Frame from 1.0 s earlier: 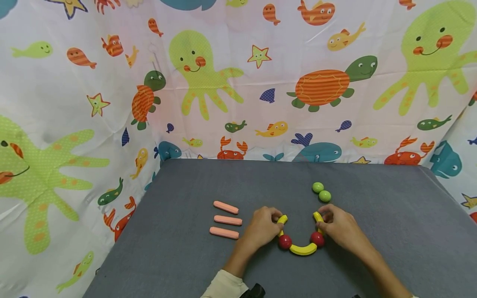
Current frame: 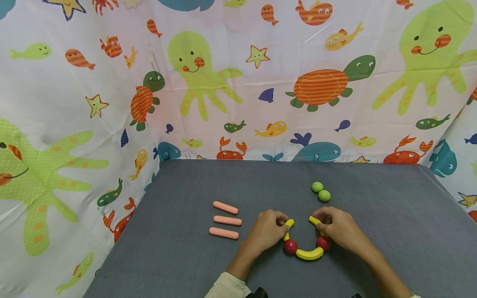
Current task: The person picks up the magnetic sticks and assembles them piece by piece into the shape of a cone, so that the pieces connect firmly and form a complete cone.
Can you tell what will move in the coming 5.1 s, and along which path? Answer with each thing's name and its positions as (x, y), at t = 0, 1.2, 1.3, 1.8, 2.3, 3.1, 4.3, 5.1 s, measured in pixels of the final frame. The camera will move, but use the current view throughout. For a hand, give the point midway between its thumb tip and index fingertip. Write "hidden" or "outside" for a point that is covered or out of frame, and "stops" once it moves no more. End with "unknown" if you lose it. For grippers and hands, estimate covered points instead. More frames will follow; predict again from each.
green magnetic ball: (317, 187) (317, 187) (317, 187) (317, 187) (315, 188) (312, 191) (293, 205) (295, 216)
left hand: (290, 224) (307, 196) (309, 191) (318, 183) (318, 186) (314, 186) (296, 202) (298, 213)

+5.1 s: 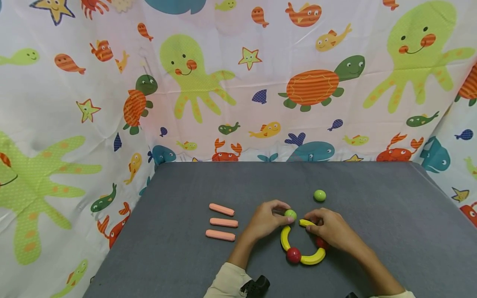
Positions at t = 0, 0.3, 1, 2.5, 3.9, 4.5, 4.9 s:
green magnetic ball: (291, 215) (291, 217) (293, 220) (294, 221) (294, 219) (298, 219) (302, 219)

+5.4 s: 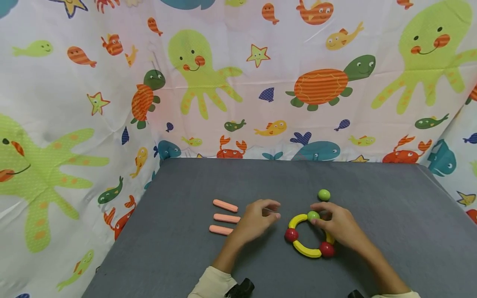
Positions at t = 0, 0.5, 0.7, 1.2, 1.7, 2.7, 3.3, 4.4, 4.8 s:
yellow curved magnetic sticks joined by red balls: (310, 237) (303, 226) stops
green magnetic ball: (313, 217) (318, 219) (321, 219) (323, 220) (323, 224) stops
pink straight magnetic stick: (222, 230) (222, 230) (222, 230) (222, 230) (225, 231) (231, 226) (246, 213) (287, 199) (295, 196)
left hand: (281, 209) (254, 212) (242, 214) (225, 221) (225, 227) (231, 224) (248, 217) (290, 203) (297, 199)
right hand: (310, 215) (313, 216) (314, 216) (319, 219) (321, 223) stops

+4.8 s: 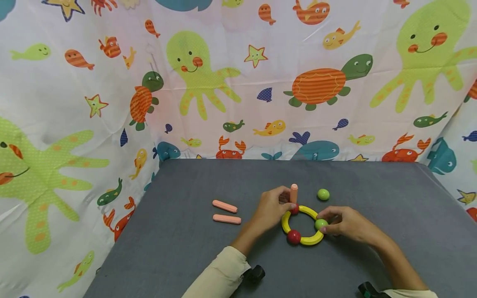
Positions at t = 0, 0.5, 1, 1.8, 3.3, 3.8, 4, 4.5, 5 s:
yellow curved magnetic sticks joined by red balls: (302, 225) (302, 225) (302, 225) (302, 226) (299, 226) (297, 222) (294, 222) (290, 220) (290, 220)
green magnetic ball: (321, 225) (321, 225) (321, 225) (322, 225) (319, 233) (309, 235) (304, 236) (297, 235) (297, 235)
pink straight magnetic stick: (294, 195) (297, 194) (298, 194) (299, 196) (304, 196) stops
pink straight magnetic stick: (227, 219) (227, 219) (227, 219) (227, 219) (228, 219) (230, 223) (230, 223) (233, 217) (238, 213)
left hand: (296, 199) (299, 198) (300, 198) (293, 202) (227, 218) (229, 222) (229, 223) (231, 219) (238, 215)
right hand: (319, 223) (319, 223) (319, 223) (319, 223) (318, 232) (309, 235) (304, 237) (296, 236) (296, 237)

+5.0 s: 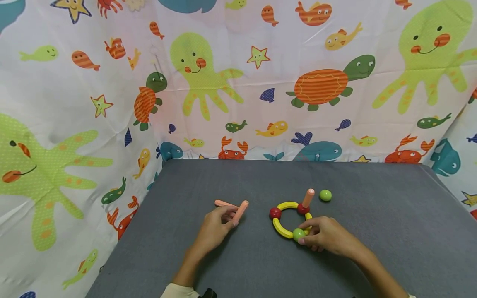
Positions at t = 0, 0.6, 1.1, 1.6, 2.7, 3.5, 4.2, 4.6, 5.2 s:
green magnetic ball: (299, 235) (299, 235) (298, 235) (298, 235) (299, 235) (298, 236) (294, 239) (286, 237) (276, 225)
pink straight magnetic stick: (308, 198) (308, 198) (308, 198) (308, 198) (307, 197) (307, 197) (315, 206) (319, 218) (308, 227)
pink straight magnetic stick: (240, 213) (254, 209) (266, 203) (275, 197) (277, 199) (277, 199) (283, 197) (293, 196) (302, 198)
left hand: (240, 215) (256, 214) (268, 205) (278, 200) (280, 204) (278, 211) (283, 208) (292, 208) (300, 206)
right hand: (298, 237) (298, 236) (298, 236) (298, 236) (298, 235) (303, 208) (310, 216) (313, 229) (306, 239)

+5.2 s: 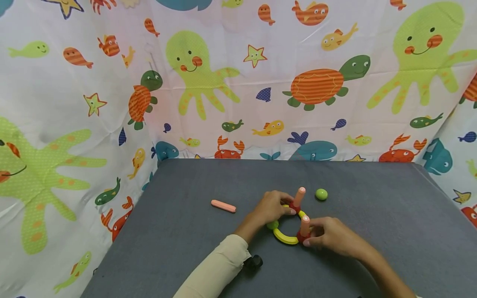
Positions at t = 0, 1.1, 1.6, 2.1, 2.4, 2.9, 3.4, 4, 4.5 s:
pink straight magnetic stick: (224, 206) (224, 206) (224, 206) (224, 206) (225, 206) (226, 209) (231, 203) (245, 198) (262, 201)
left hand: (297, 205) (270, 201) (242, 195) (226, 199) (226, 203) (225, 207) (230, 204) (247, 203) (265, 206)

